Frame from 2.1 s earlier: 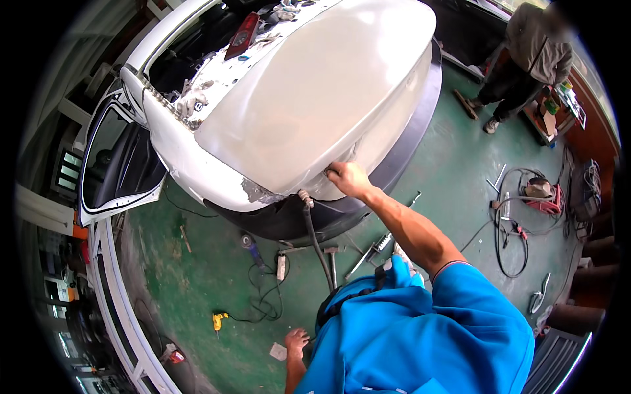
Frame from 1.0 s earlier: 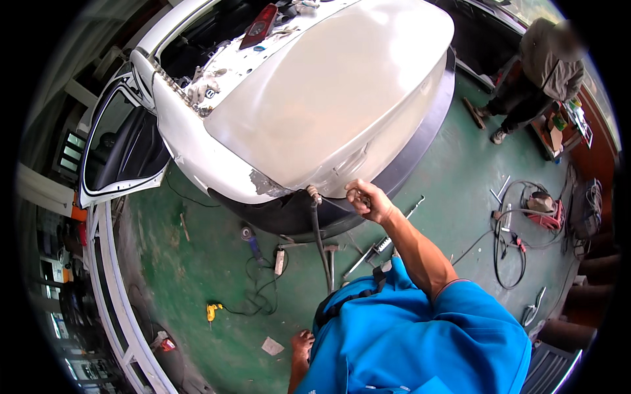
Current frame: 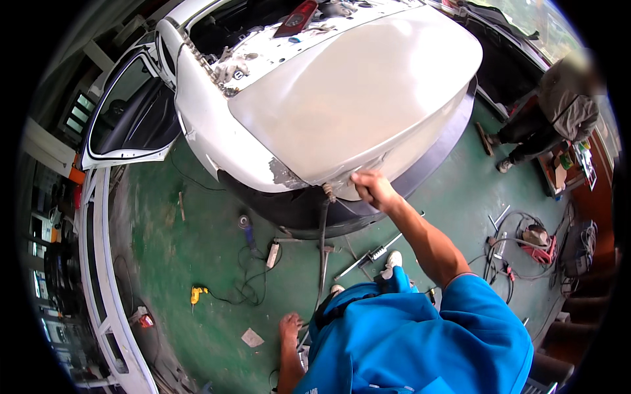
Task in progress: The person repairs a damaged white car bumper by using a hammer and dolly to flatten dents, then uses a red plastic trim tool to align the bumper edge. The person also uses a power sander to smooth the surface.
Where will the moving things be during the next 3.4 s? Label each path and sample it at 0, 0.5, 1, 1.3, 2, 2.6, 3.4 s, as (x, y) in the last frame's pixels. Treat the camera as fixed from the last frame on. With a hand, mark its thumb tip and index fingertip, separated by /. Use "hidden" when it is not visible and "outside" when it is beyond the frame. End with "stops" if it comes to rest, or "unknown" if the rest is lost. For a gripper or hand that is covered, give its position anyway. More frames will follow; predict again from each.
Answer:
beige car trunk lid: (353, 98) (353, 98) (353, 98) (353, 98) (353, 98) (353, 98) (348, 142)
ground clamp with thick gray cable: (328, 192) (328, 192) (328, 192) (328, 192) (324, 206) (369, 291) (408, 257)
small dark metal piece: (355, 180) (295, 280) hidden hidden hidden hidden hidden
left hand: (296, 316)/(297, 314) (288, 278)/(299, 273) outside/(292, 391) outside (216, 380)/(215, 381) (247, 199)/(236, 181) (285, 138)/(280, 121)
right hand: (354, 174)/(351, 184) (284, 281)/(291, 285) (281, 340)/(277, 340) (311, 277)/(312, 271) (329, 190)/(323, 198) (371, 287)/(375, 288) (387, 260)/(392, 260)

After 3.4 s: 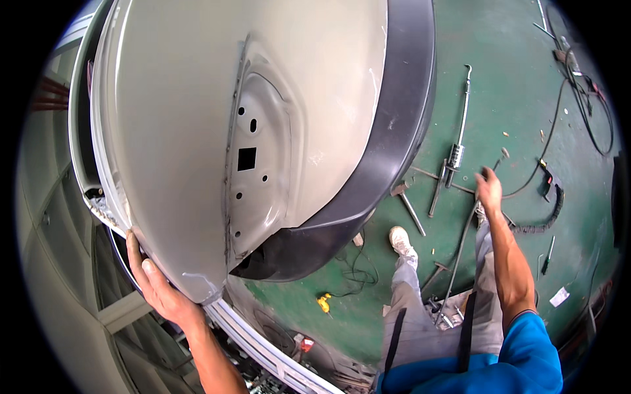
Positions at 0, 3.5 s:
beige car trunk lid: (222, 128) outside
ground clamp with thick gray cable: (503, 156) (517, 189)
left hand: (142, 265)/(134, 235) (140, 201)/(135, 183)
right hand: (478, 175)/(485, 167) outside/(438, 393)

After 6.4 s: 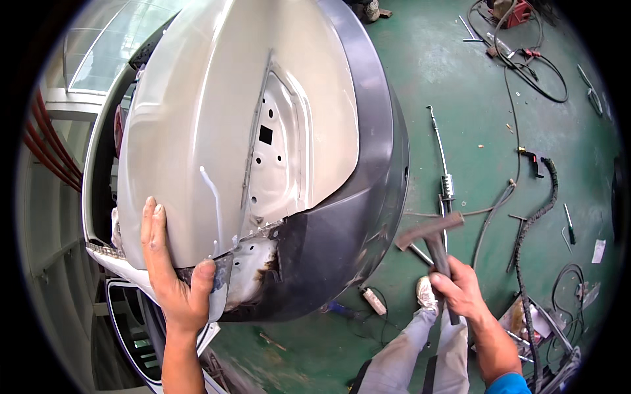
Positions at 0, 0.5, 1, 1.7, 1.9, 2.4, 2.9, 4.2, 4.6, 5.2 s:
beige car trunk lid: (227, 128) (233, 163) (235, 174) (236, 178) (236, 178) (240, 171) (235, 141) stops
rusty chisel-peen hammer: (432, 234) (372, 226) (349, 203) (383, 216) (362, 209) (346, 211) (339, 184) (338, 121) (332, 114) (327, 129)
left hand: (211, 261)/(157, 206) (218, 269)/(158, 211) (225, 274)/(161, 211) (225, 274)/(159, 211) (223, 271)/(158, 211) (218, 273)/(157, 213) (222, 274)/(160, 213) (220, 287)/(160, 226) (222, 279)/(163, 219) (219, 290)/(154, 232)
right hand: (431, 279)/(432, 277) (378, 236)/(379, 215) (377, 215)/(376, 196) (377, 213)/(374, 195) (379, 216)/(377, 196) (373, 217)/(379, 200) (364, 197)/(374, 178) (352, 130)/(362, 113) (353, 124)/(362, 109) (350, 139)/(365, 120)

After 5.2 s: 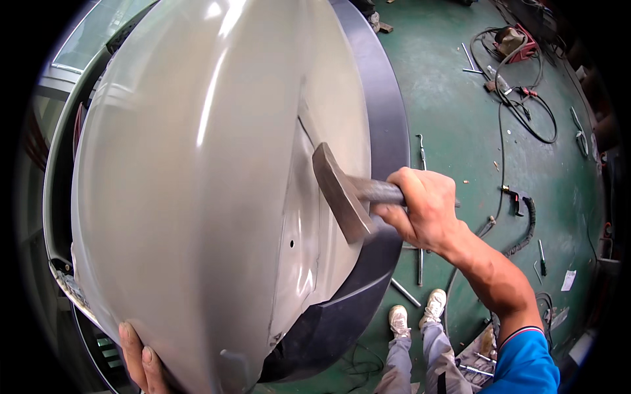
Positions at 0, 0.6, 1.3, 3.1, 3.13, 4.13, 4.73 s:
beige car trunk lid: (219, 187) (230, 132) (241, 124) (244, 117) (239, 119) (217, 193) (220, 193)
rusty chisel-peen hammer: (344, 191) (316, 198) (299, 236) (308, 212) (307, 214) (365, 170) (394, 191)
left hand: outside/(136, 341) outside/(140, 345) outside/(137, 342) outside/(124, 331) (189, 383)/(116, 322) outside/(149, 342) outside/(149, 341)
right hand: (372, 209)/(395, 188) (359, 214)/(390, 192) (353, 236)/(385, 209) (365, 231)/(382, 209) (365, 230)/(381, 208) (377, 191)/(395, 177) (375, 200)/(400, 188)

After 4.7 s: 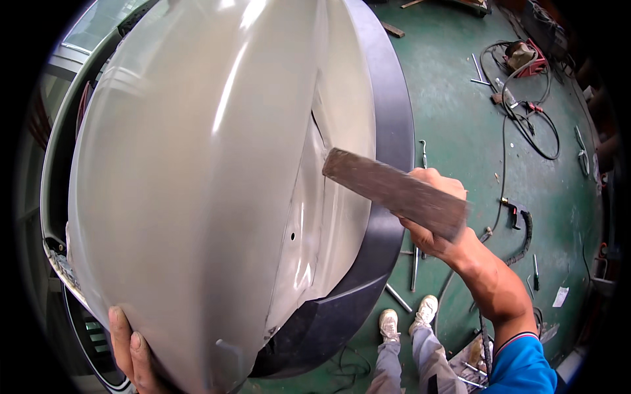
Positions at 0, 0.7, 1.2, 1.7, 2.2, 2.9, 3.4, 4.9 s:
beige car trunk lid: (222, 182) (218, 185) (219, 187) (219, 189) (222, 186) (246, 195) (209, 214) (228, 185)
rusty chisel-peen hammer: (396, 193) (454, 197) (345, 163) (348, 175) (337, 190) (457, 294) (460, 286) hidden
right hand: (377, 201)/(402, 191) (440, 234)/(436, 207) (367, 201)/(390, 192) (369, 209)/(392, 203) (365, 201)/(385, 195) (453, 300)/(451, 306) (456, 309)/(459, 309) (224, 282)/(282, 163)

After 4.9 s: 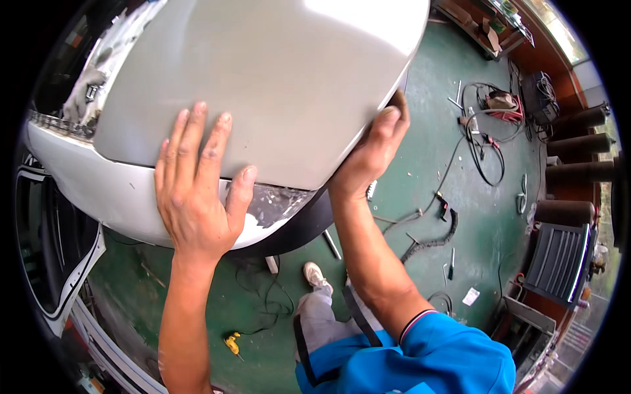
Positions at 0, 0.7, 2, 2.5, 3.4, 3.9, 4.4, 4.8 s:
beige car trunk lid: (271, 84) (274, 53) (308, 4) stops
red tail light: outside outside outside hidden (486, 177) (423, 203) (397, 190) (392, 196)
left hand: (238, 155)/(221, 104) (233, 164)/(219, 118) outside unknown
right hand: (394, 100)/(392, 80) (369, 122)/(369, 106) (227, 159)/(224, 126) (408, 76)/(368, 12) (526, 195)/(478, 146) (406, 149)/(380, 156) (376, 145)/(355, 150) (359, 151)/(347, 160)

